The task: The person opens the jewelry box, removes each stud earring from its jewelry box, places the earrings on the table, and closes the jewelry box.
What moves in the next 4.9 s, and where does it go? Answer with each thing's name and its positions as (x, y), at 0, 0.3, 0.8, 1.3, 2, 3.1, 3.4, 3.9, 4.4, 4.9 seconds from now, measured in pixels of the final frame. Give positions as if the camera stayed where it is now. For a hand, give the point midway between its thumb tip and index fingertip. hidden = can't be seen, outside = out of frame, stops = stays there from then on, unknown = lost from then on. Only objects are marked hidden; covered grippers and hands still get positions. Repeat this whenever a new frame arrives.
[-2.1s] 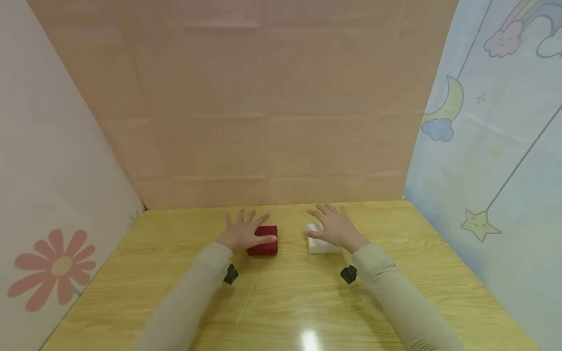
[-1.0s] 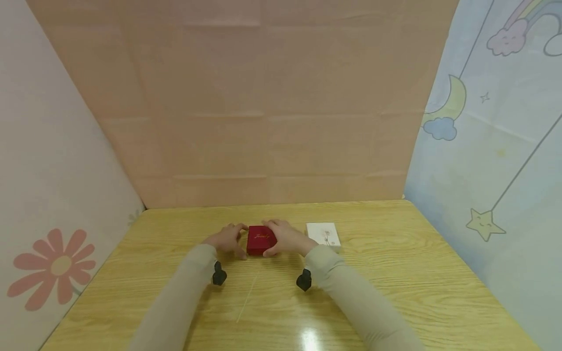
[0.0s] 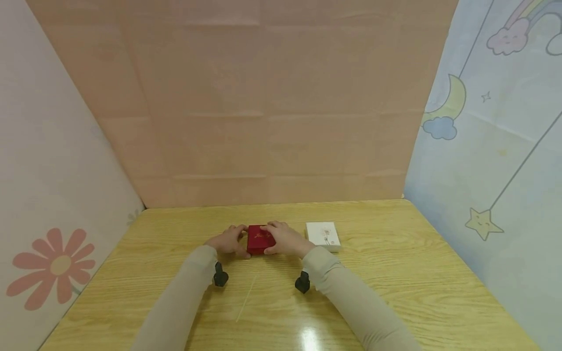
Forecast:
red jewelry box lid: (262, 238) (262, 238) (261, 237) (258, 237) (259, 238) (262, 234) (274, 224) (328, 211) (355, 219) (357, 231)
right hand: (264, 241) (264, 241) (258, 239) (253, 243) (253, 243) (256, 234) (269, 221) (325, 208) (354, 216) (355, 230)

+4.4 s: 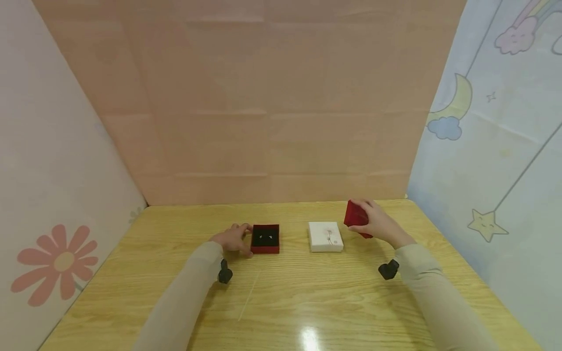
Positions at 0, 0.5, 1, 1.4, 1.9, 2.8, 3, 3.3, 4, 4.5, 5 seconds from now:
red jewelry box lid: (358, 217) (360, 230) (359, 231) (359, 231) (364, 233) stops
right hand: (357, 215) (358, 229) (357, 232) (355, 229) (332, 200) (273, 227) (273, 237) stops

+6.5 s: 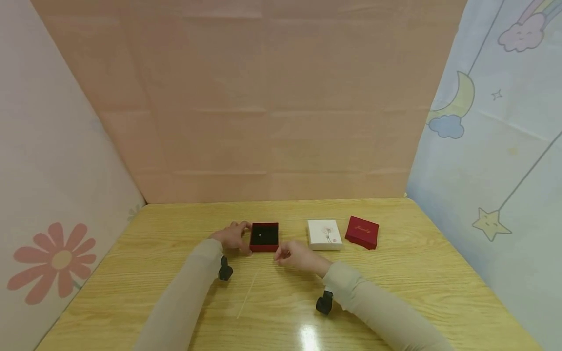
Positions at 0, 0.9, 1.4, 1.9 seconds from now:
right hand: (279, 266) (281, 267) (280, 267) (279, 249)

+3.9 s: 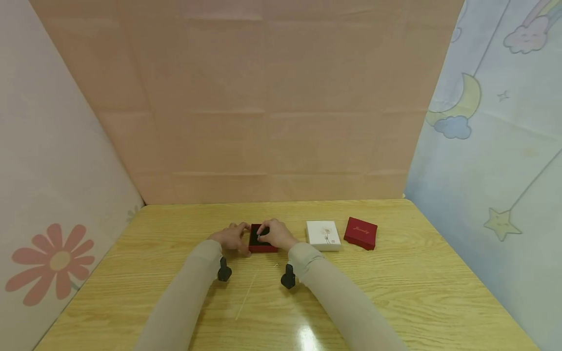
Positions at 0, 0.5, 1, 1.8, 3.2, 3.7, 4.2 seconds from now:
small stud earring: (258, 237) (258, 236) (263, 224) (279, 255) (278, 261) stops
right hand: (260, 240) (260, 239) (266, 226) (283, 261) (283, 266) stops

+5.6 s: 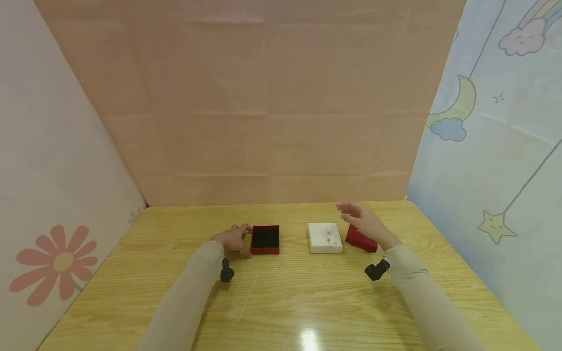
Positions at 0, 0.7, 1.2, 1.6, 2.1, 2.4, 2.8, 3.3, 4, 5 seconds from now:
red jewelry box lid: (362, 237) (362, 237) (360, 233) (359, 229) (325, 199) (287, 211) (267, 229) (265, 234) stops
right hand: (344, 212) (359, 232) (359, 235) (360, 228) (321, 196) (282, 209) (262, 230) (260, 237) (258, 238) (258, 243)

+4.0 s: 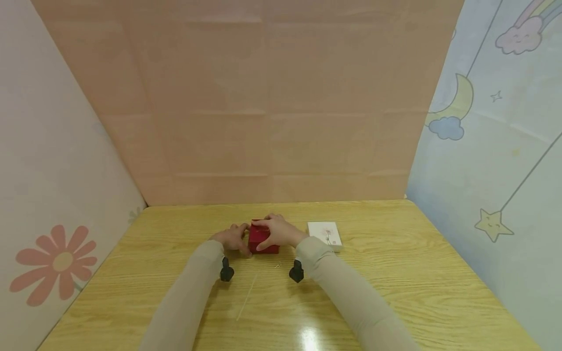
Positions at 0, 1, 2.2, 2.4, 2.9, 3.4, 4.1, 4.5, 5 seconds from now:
left hand: (254, 245) (255, 246) (254, 246) (251, 240) (280, 219) (312, 233) (313, 242) stops
right hand: (257, 237) (256, 242) (257, 241) (264, 231) (315, 202) (325, 219) (323, 235) stops

